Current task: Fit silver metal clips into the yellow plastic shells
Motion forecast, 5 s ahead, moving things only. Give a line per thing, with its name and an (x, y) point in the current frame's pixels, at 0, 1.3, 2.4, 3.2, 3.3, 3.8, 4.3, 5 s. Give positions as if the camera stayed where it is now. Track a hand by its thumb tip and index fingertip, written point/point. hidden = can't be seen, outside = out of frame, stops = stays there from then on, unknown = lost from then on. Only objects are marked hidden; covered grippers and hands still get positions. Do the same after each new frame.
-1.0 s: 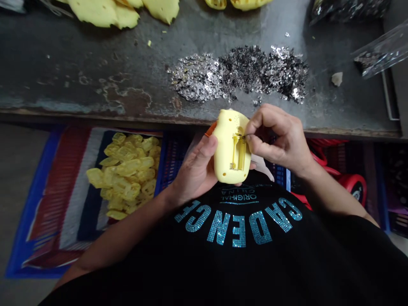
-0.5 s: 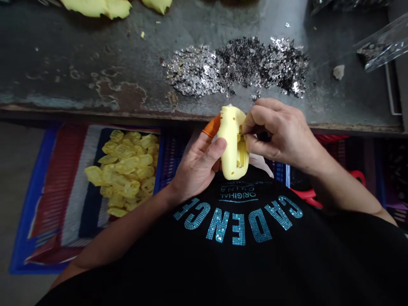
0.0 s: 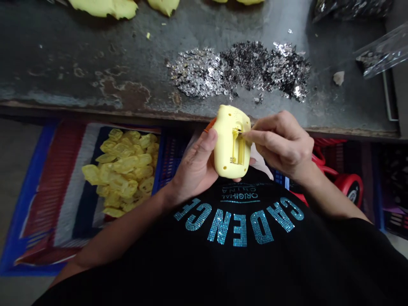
yellow plastic shell: (232, 142) (234, 147) (230, 129) (223, 124) (224, 125) (230, 128) (226, 127) (234, 129)
silver metal clip: (240, 133) (243, 138) (238, 118) (232, 114) (233, 115) (235, 117) (237, 118) hidden
left hand: (214, 121)/(240, 115) (220, 133)/(231, 107) (217, 115)/(228, 104) (205, 104)/(229, 106) (209, 104)/(229, 103) (222, 123)/(228, 105) (218, 114)/(232, 107) (232, 136)/(230, 107)
right hand: (253, 140)/(241, 138) (256, 149)/(243, 142) (243, 126)/(237, 123) (235, 117)/(242, 117) (235, 118)/(242, 118) (234, 124)/(243, 123) (238, 118)/(243, 122) (235, 129)/(234, 101)

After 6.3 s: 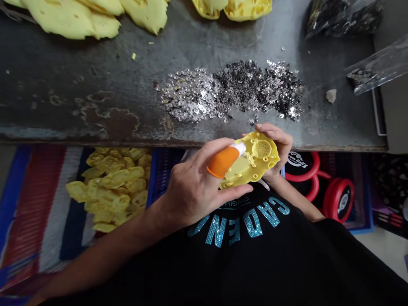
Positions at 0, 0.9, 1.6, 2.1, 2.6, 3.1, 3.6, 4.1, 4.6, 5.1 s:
yellow plastic shell: (251, 160) (193, 161) (199, 157) (212, 169) (215, 173) (218, 172) (220, 171) (216, 170) (218, 152) (226, 124)
silver metal clip: hidden hidden hidden (219, 151) (219, 155) (221, 157) (221, 156) (224, 153) (224, 140) hidden
left hand: (251, 187)/(244, 149) (181, 160)/(201, 132) (178, 143)/(217, 142) (198, 149)/(232, 146) (201, 151)/(232, 149) (203, 154)/(234, 150) (204, 158)/(230, 149) (193, 149)/(232, 146) (206, 143)/(221, 124) (231, 134)/(217, 92)
right hand: (242, 169)/(263, 133) (233, 129)/(226, 124) (246, 130)/(242, 133) (222, 153)/(215, 153) (220, 157)/(219, 159) (222, 159)/(224, 161) (225, 154)/(221, 159) (233, 153)/(230, 154) (244, 137)/(245, 139) (267, 132)/(263, 134)

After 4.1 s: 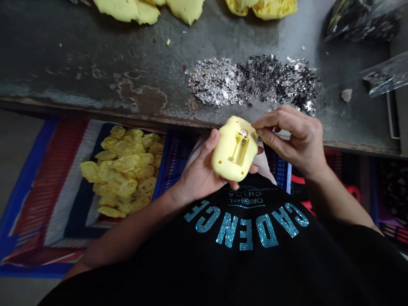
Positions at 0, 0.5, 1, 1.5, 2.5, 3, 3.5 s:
yellow plastic shell: (235, 150) (239, 131) (246, 109) (227, 127) (248, 153) (247, 154) (242, 154)
silver metal clip: (244, 133) (245, 120) hidden hidden hidden hidden hidden
left hand: (219, 123)/(250, 130) (236, 114)/(241, 109) (251, 117)/(241, 79) (224, 118)/(226, 111) (237, 134)/(255, 137) (235, 137)/(253, 137) (226, 134)/(252, 135)
right hand: (255, 131)/(251, 133) (263, 122)/(263, 124) (282, 122)/(278, 124) (274, 114)/(269, 115) (255, 138)/(257, 141) (253, 143)/(254, 144) (258, 146)/(247, 141)

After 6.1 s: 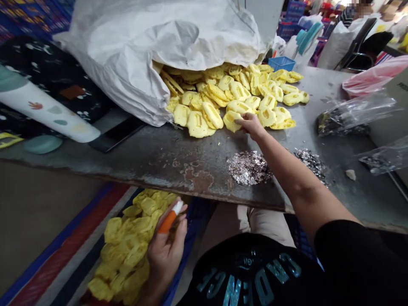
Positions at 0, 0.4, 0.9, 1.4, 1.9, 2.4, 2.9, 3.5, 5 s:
yellow plastic shell: (233, 121) (253, 187) (261, 214) (265, 224) (267, 215) (274, 220) (274, 228) (276, 229) (279, 238)
silver metal clip: hidden hidden hidden hidden hidden (297, 198) (290, 205) (295, 208) (291, 215)
left hand: (188, 219)/(182, 205) (252, 191)/(251, 180) (255, 198)/(270, 203) (255, 208)/(275, 207) (259, 195)/(280, 207) (266, 203)/(284, 207) (270, 209)/(283, 201) (272, 208)/(284, 202) (275, 224)/(291, 219)
right hand: (232, 122)/(239, 119) (263, 219)/(259, 199) (294, 186)/(291, 184) (308, 189)/(306, 192) (302, 184)/(297, 184) (299, 200)/(299, 200) (294, 211)/(293, 211) (299, 213)/(297, 211) (301, 219)/(291, 217)

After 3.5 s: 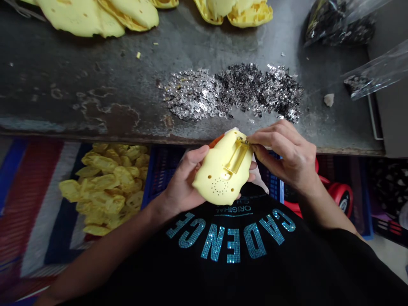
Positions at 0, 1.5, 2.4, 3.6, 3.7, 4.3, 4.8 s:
yellow plastic shell: (223, 167) (213, 193) (234, 194) (185, 135) (190, 134) (212, 145) (216, 158)
silver metal clip: (245, 141) (237, 148) hidden hidden hidden hidden hidden
silver metal clip: hidden hidden hidden (252, 121) (251, 121) (252, 146) (253, 146)
left hand: (210, 142)/(239, 137) (209, 162)/(241, 155) (234, 191)/(232, 141) (193, 165)/(199, 125) (195, 160)/(201, 127) (196, 152)/(219, 141) (206, 153)/(234, 144)
right hand: (251, 147)/(245, 144) (250, 152)/(235, 152) (241, 159)/(240, 147) (256, 124)/(253, 126) (255, 121)/(253, 124) (254, 145)/(253, 148) (256, 147)/(255, 146)

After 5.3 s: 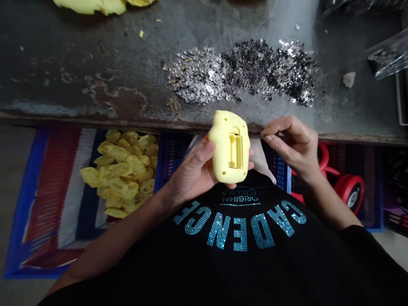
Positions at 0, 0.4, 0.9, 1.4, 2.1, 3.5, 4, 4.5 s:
yellow plastic shell: (229, 147) (233, 154) (235, 157) (233, 156) (233, 158) (228, 143) (207, 129) (204, 131)
silver metal clip: (261, 135) (242, 139) (238, 138) (233, 140) (237, 140) hidden hidden hidden
left hand: (217, 138)/(240, 130) (220, 144)/(244, 139) (218, 140)/(248, 141) (217, 141)/(241, 134) (214, 143)/(246, 140) (222, 151)/(224, 145) (189, 128)/(205, 112) (185, 128)/(210, 117)
right hand: (261, 138)/(260, 138) (244, 140)/(240, 141) (229, 153)/(244, 144) (229, 144)/(233, 144) (250, 149)/(235, 143) (238, 140)/(233, 111) (251, 103)/(251, 109) (249, 105)/(251, 111)

